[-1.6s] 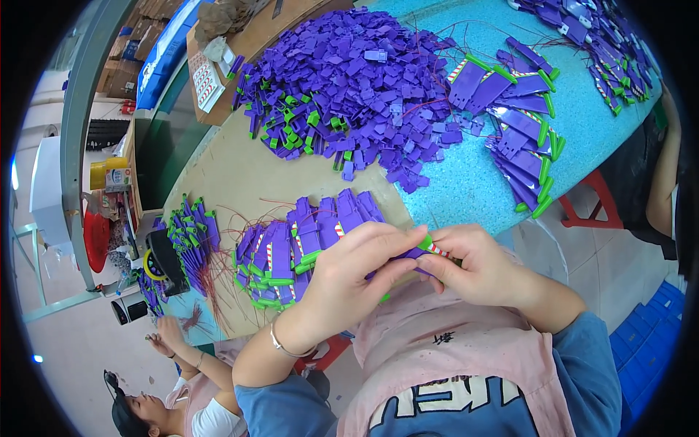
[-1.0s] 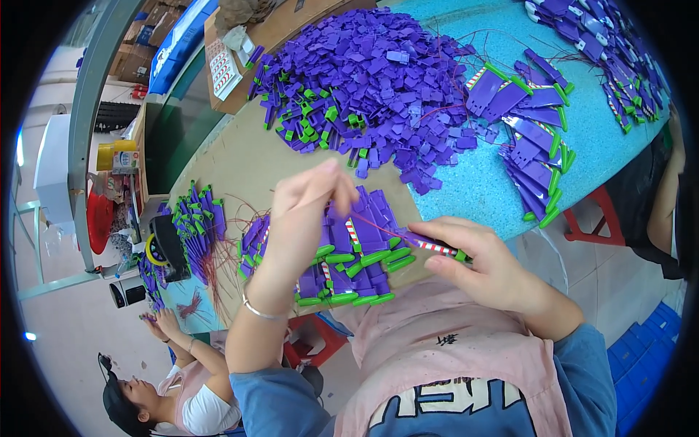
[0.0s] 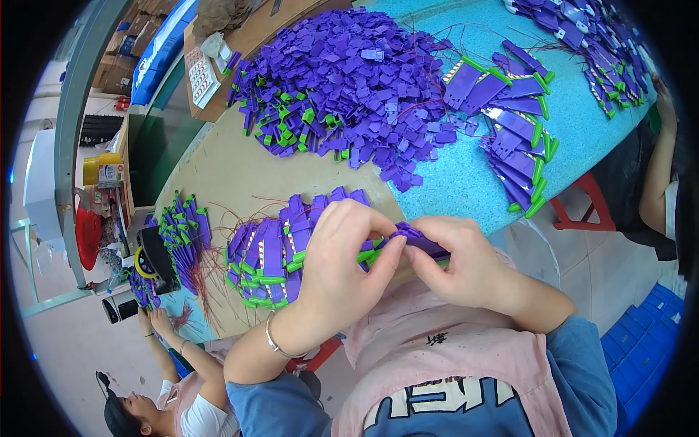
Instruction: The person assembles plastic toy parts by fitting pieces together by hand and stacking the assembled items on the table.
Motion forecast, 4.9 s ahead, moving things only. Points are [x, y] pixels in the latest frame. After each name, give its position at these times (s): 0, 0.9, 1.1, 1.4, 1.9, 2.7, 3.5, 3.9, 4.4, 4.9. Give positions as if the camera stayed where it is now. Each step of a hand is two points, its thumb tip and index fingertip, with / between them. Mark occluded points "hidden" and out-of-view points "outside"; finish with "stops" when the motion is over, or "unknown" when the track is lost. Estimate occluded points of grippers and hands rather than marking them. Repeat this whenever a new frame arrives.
purple toy wing with green tip: [423, 243] [371, 225] hidden hidden hidden hidden hidden hidden hidden hidden
small bunch of purple toy wings: [522, 60] [522, 60] [521, 68] [527, 68] [570, 64] [573, 72] [572, 78] stops
purple toy wing with green tip: [462, 83] [462, 83] [462, 83] [462, 83] [462, 83] [462, 83] [462, 83] [475, 105] [410, 228] [403, 243]
small purple strip with green end: hidden hidden hidden hidden hidden hidden hidden [281, 139] [333, 195] [373, 220]
left hand: [395, 240]/[384, 230] [352, 229]/[349, 196] [395, 263]/[395, 226] [376, 270]/[377, 242] [376, 270]/[374, 242] [372, 272]/[370, 246] [343, 245]/[342, 218] [280, 145]/[278, 130] [325, 194]/[330, 175] [376, 239]/[369, 199]
right hand: [411, 250]/[409, 245] [528, 74]/[530, 61] [506, 105]/[509, 85] [518, 93]/[515, 85] [566, 76]/[564, 75] [553, 90]/[555, 77] [465, 96]/[449, 67] [473, 114]/[474, 107] [411, 228]/[399, 237] [403, 237]/[391, 249]

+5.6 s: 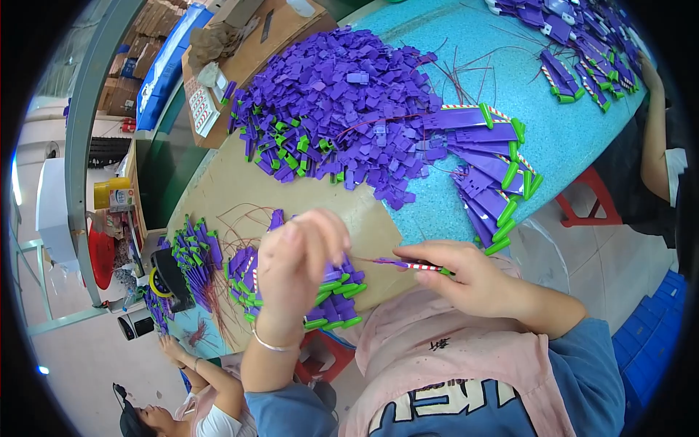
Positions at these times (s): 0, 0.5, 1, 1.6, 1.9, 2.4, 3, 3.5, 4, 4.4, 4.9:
purple toy wing with green tip: [415, 265] [431, 272] [426, 263] [378, 251] [378, 251] [378, 251] [378, 251] [378, 251] [378, 251] hidden hidden
purple toy wing with green tip: [458, 117] [458, 117] [458, 117] [453, 118] [453, 119] [402, 223] [411, 254] [394, 249] [404, 274] [409, 243] [415, 255]
small purple strip with green end: hidden hidden hidden hidden hidden [360, 219] [383, 253] hidden hidden hidden hidden
small purple cover plate: hidden [387, 201] [404, 254] hidden hidden hidden hidden hidden hidden hidden hidden
small purple cover plate: hidden hidden hidden hidden hidden hidden hidden hidden [333, 159] [389, 233] hidden
left hand: [313, 235]/[325, 249] [383, 214]/[384, 204] [407, 253]/[395, 241] [331, 199]/[332, 186] [300, 165]/[304, 151] [363, 228]/[365, 211] [386, 265]/[388, 237] [305, 200]/[331, 258] [337, 168]/[327, 156] [378, 238]/[370, 237] [392, 256]/[390, 243]
right hand: [416, 280]/[397, 246] [420, 286]/[418, 286] [414, 271]/[422, 272] [463, 128]/[458, 103] [463, 131]/[455, 105] [397, 230]/[388, 227] [397, 278]/[397, 270] [396, 268]/[378, 223] [396, 274]/[396, 260] [396, 254]/[396, 261] [403, 263]/[409, 259]

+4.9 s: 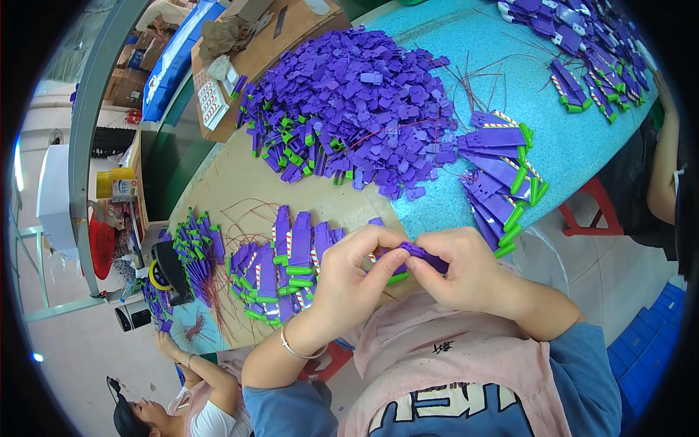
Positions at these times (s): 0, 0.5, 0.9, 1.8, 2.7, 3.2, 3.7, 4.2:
purple toy wing with green tip: [423, 257] [371, 245] [371, 245] hidden hidden hidden hidden hidden
purple toy wing with green tip: [494, 139] [498, 137] [434, 218] [405, 258] [428, 250] [427, 247] [369, 246] hidden
purple toy wing with green tip: hidden hidden [493, 146] [493, 146] [493, 146] [493, 146] [498, 132] [410, 238]
small purple strip with green end: hidden hidden [348, 185] hidden hidden hidden hidden [380, 247]
left hand: [400, 257]/[399, 244] [325, 173]/[320, 170] [344, 199]/[338, 185] [351, 219]/[364, 243] [399, 256]/[393, 244] [397, 242]/[397, 234] [313, 162]/[306, 157] [389, 258]/[383, 233]
right hand: [411, 264]/[417, 261] [509, 142]/[503, 119] [439, 213]/[427, 217] [409, 278]/[393, 221] [415, 259]/[417, 257] [416, 257]/[420, 248] [501, 147]/[498, 119] [414, 238]/[406, 245]

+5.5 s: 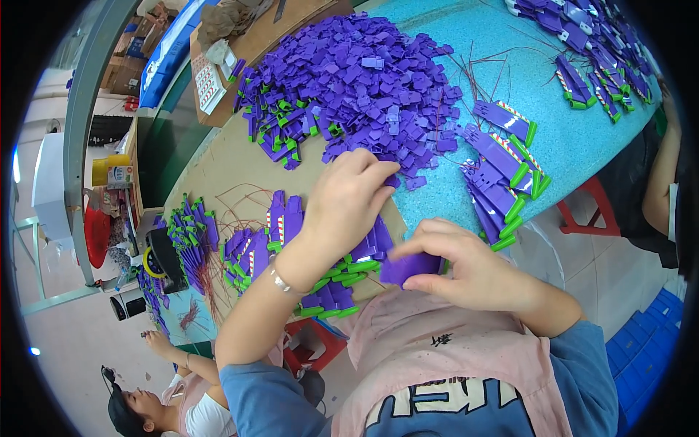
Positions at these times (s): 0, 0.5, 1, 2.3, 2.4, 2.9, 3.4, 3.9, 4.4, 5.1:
purple toy wing with green tip: [413, 268] [423, 231] [423, 238] hidden hidden hidden hidden hidden hidden hidden
purple toy wing with green tip: [496, 155] [496, 155] [496, 155] [478, 173] [454, 194] [411, 234] [407, 245] [405, 258] [407, 265] [418, 248]
small purple strip with green end: hidden hidden hidden hidden hidden [324, 235] [375, 227] hidden hidden hidden
small purple cover plate: [390, 180] [403, 220] hidden hidden hidden hidden hidden hidden hidden hidden
small purple cover plate: hidden hidden hidden [290, 172] [290, 172] [290, 172] [290, 172] [290, 172] [295, 167] [394, 237]
left hand: [387, 180]/[388, 171] [399, 235]/[386, 228] [406, 233]/[405, 225] [380, 213]/[381, 203] [372, 207]/[372, 199] [317, 273]/[308, 268] [379, 246]/[368, 210] [388, 251]/[379, 258] [293, 171]/[291, 164] [392, 245]/[386, 237]
right hand: [412, 277]/[396, 241] [405, 242]/[400, 242] [410, 251]/[411, 241] [469, 175]/[469, 162] [445, 204]/[444, 196] [407, 239]/[401, 240] [406, 243]/[396, 255] [396, 272]/[369, 206] [395, 277]/[397, 265] [398, 259]/[398, 251]

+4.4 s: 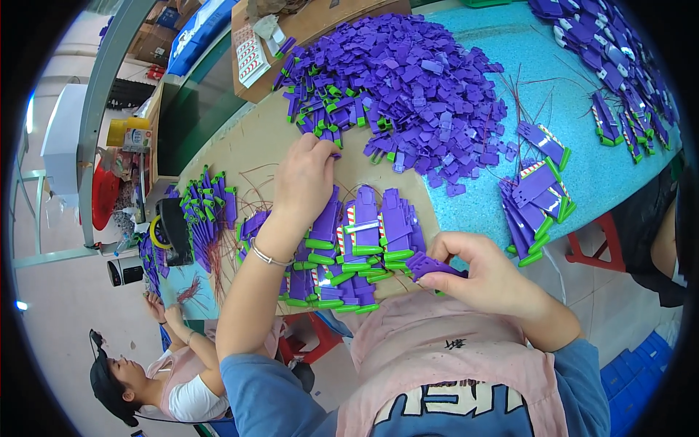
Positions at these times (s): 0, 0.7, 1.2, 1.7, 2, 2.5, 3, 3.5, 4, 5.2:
purple toy wing with green tip: [435, 268] [446, 253] [396, 227] [396, 227] [396, 227] [396, 227] hidden hidden hidden hidden
purple toy wing with green tip: [536, 182] [536, 182] [536, 182] [539, 184] [537, 159] [454, 212] [449, 240] [421, 246] [364, 261] [434, 247]
small purple strip with green end: hidden hidden hidden hidden [348, 140] [371, 155] [425, 230] hidden hidden hidden
small purple cover plate: [334, 154] [434, 238] hidden hidden hidden hidden hidden hidden hidden hidden
left hand: [331, 158]/[331, 150] [430, 246]/[424, 237] [332, 188]/[330, 185] [373, 157]/[367, 146] [353, 148]/[349, 139] [370, 156]/[361, 135] [422, 246]/[430, 224] [312, 182]/[336, 208] [336, 189]/[337, 188] [348, 161]/[345, 156]
right hand: [426, 278]/[429, 266] [433, 260]/[433, 252] [544, 192]/[534, 163] [549, 191]/[540, 157] [530, 176]/[531, 156] [455, 209]/[445, 221] [434, 252]/[431, 237] [423, 265]/[409, 218] [366, 284]/[349, 248] [424, 251]/[415, 238]

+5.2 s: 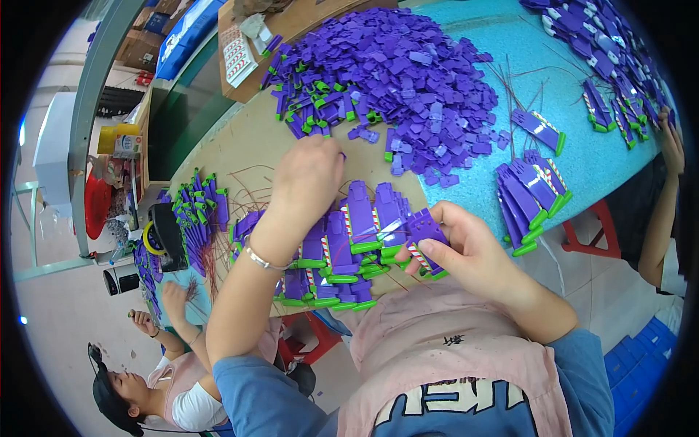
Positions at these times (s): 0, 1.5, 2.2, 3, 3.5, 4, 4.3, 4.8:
purple toy wing with green tip: [428, 240] [383, 226] hidden hidden hidden hidden hidden hidden
purple toy wing with green tip: [534, 185] [537, 184] [444, 220] [449, 253] [450, 286] [458, 248] [461, 256] [382, 227]
small purple cover plate: hidden hidden hidden hidden [440, 178] [449, 235] hidden hidden
left hand: [336, 158]/[333, 153] [353, 176]/[351, 169] [403, 198]/[386, 166] [447, 222]/[442, 239] [436, 181]/[444, 163] [450, 247]/[454, 215] [455, 252]/[444, 239] [316, 171]/[314, 161]
right hand: [419, 246]/[408, 233] [542, 198]/[548, 164] [451, 215]/[438, 231] [448, 269]/[455, 189] [451, 297]/[453, 278] [454, 260]/[454, 254] [452, 263]/[464, 263] [523, 205]/[528, 168]

